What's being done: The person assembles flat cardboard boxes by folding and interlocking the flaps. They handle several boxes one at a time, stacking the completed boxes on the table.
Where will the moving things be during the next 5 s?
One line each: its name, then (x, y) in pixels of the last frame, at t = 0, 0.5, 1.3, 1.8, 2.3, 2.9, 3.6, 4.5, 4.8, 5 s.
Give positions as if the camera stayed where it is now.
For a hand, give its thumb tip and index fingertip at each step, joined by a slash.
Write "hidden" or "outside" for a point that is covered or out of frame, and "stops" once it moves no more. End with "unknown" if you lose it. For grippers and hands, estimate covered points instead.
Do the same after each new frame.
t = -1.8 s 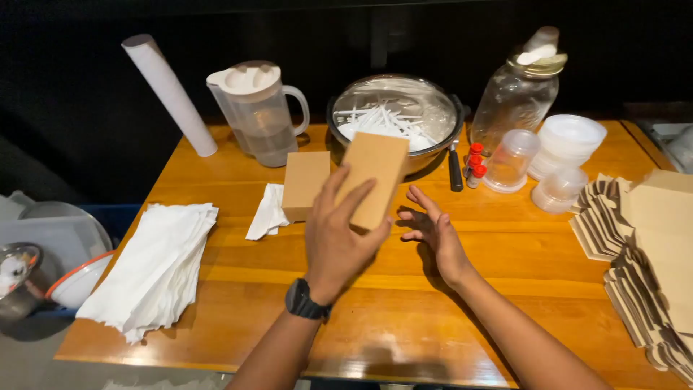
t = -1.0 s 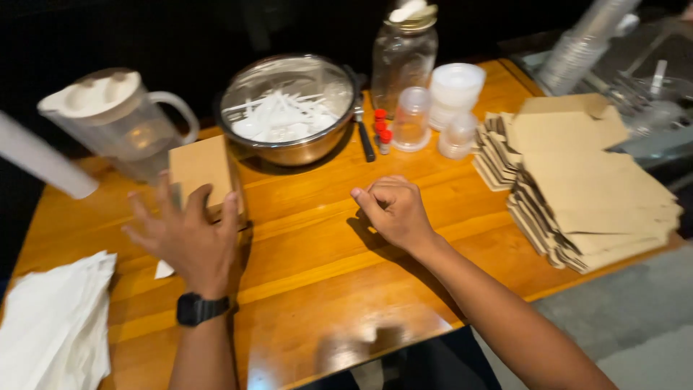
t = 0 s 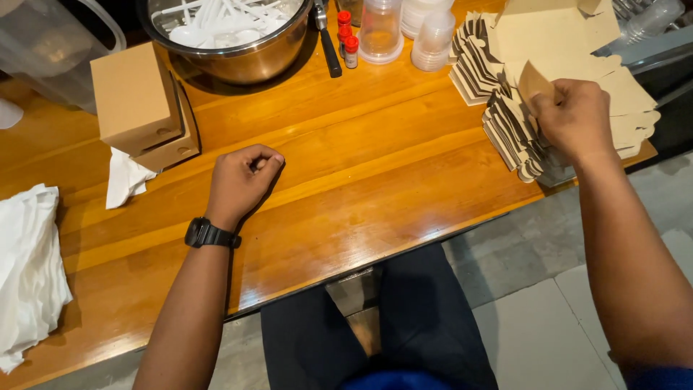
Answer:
brown cardboard foldable box: (565, 67) (610, 74) (266, 147) outside outside outside outside outside outside outside
left hand: (279, 157)/(282, 167) (297, 153)/(277, 161) (234, 131)/(207, 63) outside outside outside outside (168, 5)/outside outside outside
right hand: (542, 95)/(540, 109) (651, 70)/(654, 51) (254, 106)/(261, 97) outside outside outside outside (197, 10)/(217, 54) outside/(247, 3) outside/(194, 10)

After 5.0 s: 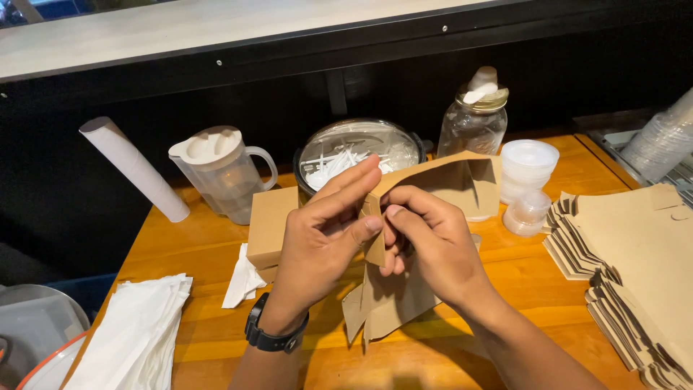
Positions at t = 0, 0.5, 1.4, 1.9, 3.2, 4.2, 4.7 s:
brown cardboard foldable box: (417, 233) (397, 239) (366, 251) (346, 218) (310, 234) (339, 219) (335, 208)
left hand: (380, 220)/(379, 173) (317, 204)/(317, 164) (378, 222)/(367, 221) (385, 219)/(381, 213) (381, 222)/(374, 224) (357, 212)/(344, 207) (352, 209)/(355, 211)
right hand: (391, 209)/(380, 219) (474, 169)/(519, 115) (406, 215)/(402, 217) (397, 210)/(397, 217) (396, 208)/(396, 214) (382, 226)/(377, 210) (371, 227)/(370, 213)

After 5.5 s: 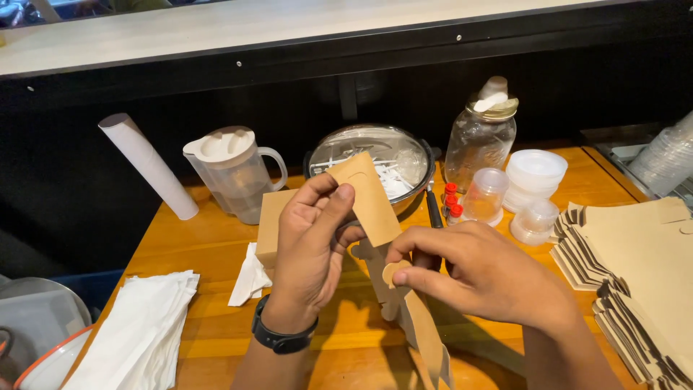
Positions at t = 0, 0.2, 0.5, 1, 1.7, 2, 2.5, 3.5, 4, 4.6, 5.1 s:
brown cardboard foldable box: (377, 241) (392, 199) (440, 193) (377, 212) (361, 217) (356, 209) (360, 212) (348, 206) (349, 198) (389, 194) (374, 173)
left hand: (348, 190)/(347, 181) (417, 258)/(398, 214) (407, 231)/(409, 211) (389, 217)/(384, 186) (397, 226)/(393, 210) (397, 221)/(391, 212) (379, 210)/(374, 200) (377, 208)/(362, 185) (356, 196)/(346, 172) (299, 198)/(379, 190) (373, 201)/(378, 191)
right hand: (392, 277)/(398, 274) (413, 218)/(416, 218) (431, 217)/(458, 192) (442, 213)/(403, 209) (420, 199)/(451, 163) (429, 197)/(448, 156) (424, 229)/(414, 230) (401, 217)/(414, 228) (392, 232)/(420, 184) (415, 197)/(436, 131) (410, 208)/(402, 167)

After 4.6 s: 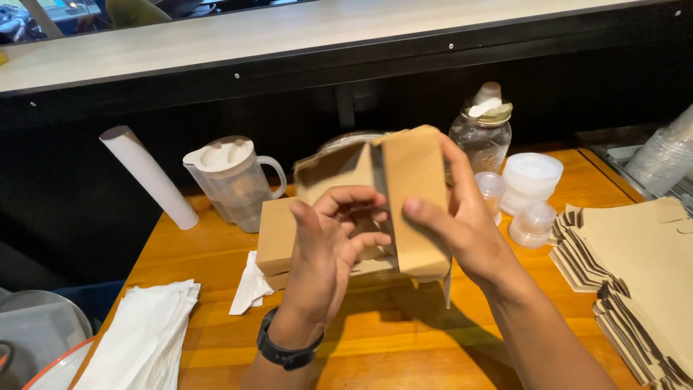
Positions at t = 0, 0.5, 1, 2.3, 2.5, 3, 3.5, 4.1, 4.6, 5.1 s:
brown cardboard foldable box: (384, 200) (368, 181) (378, 198) (360, 205) (386, 216) (385, 236) (385, 235) (392, 229) (371, 225) (367, 234)
left hand: (294, 207)/(374, 197) (368, 208)/(372, 198) (385, 233)/(378, 158) (405, 228)/(402, 213) (404, 227)/(404, 223) (391, 224)/(386, 201) (391, 214)/(380, 200) (382, 213)/(371, 201) (339, 195)/(330, 189) (331, 194)/(320, 196)
right hand: (409, 203)/(429, 138) (404, 214)/(395, 174) (415, 226)/(403, 172) (409, 216)/(410, 212) (417, 206)/(419, 214) (418, 199)/(422, 200) (419, 203)/(415, 201) (420, 202)/(424, 203) (376, 272)/(402, 256) (404, 261)/(382, 211)

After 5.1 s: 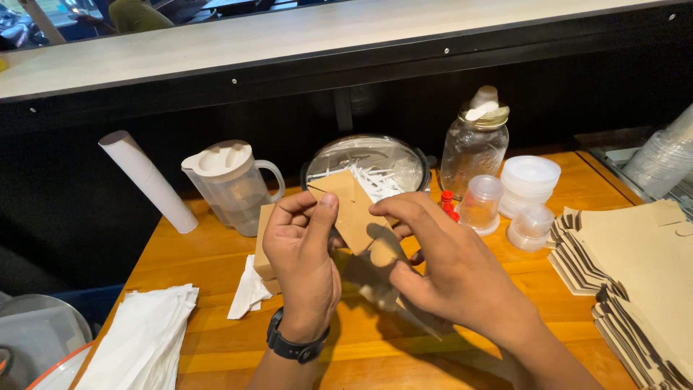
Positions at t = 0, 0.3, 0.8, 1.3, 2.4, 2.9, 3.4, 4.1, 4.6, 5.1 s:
brown cardboard foldable box: (363, 238) (353, 238) (368, 243) (369, 216) (398, 232) (412, 250) (409, 263) (412, 278) (281, 208) (274, 223)
left hand: (327, 198)/(316, 201) (328, 199)/(312, 197) (375, 219)/(369, 199) (370, 215)/(367, 209) (410, 303)/(443, 299) (356, 258)/(344, 229) (405, 283)/(389, 244) (418, 309)/(404, 250) (297, 213)/(262, 213) (301, 205)/(267, 213)
right hand: (400, 265)/(377, 215) (394, 260)/(373, 227) (401, 216)/(417, 230) (403, 214)/(400, 212) (436, 228)/(429, 182) (450, 247)/(456, 199) (421, 269)/(435, 216) (457, 276)/(440, 229) (408, 272)/(404, 244) (407, 274)/(402, 259)

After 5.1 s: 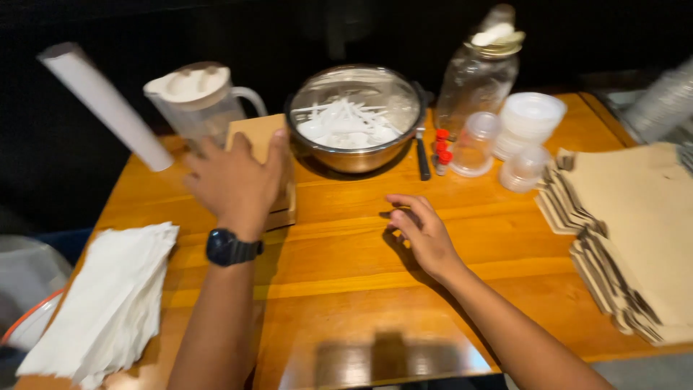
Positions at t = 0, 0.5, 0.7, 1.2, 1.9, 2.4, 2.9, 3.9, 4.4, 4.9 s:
brown cardboard box blank: (637, 222) outside outside outside (406, 271) (384, 177) (396, 121) (397, 117) (396, 120) (411, 118)
left hand: (280, 133)/(242, 144) (399, 251)/(387, 257) (400, 247)/(390, 255) (396, 247)/(387, 258) (355, 222)/(344, 183) (337, 129)/(328, 140) (360, 131)/(372, 134) (366, 120)/(372, 116) (364, 120)/(365, 125) (388, 142)/(361, 113)
right hand: (395, 212)/(390, 197) (619, 207)/(624, 218) (609, 222)/(607, 229) outside (381, 224)/(375, 231) (389, 122)/(384, 124) (395, 138)/(403, 140) (394, 132)/(395, 144) (379, 143)/(381, 151) (398, 140)/(396, 159)

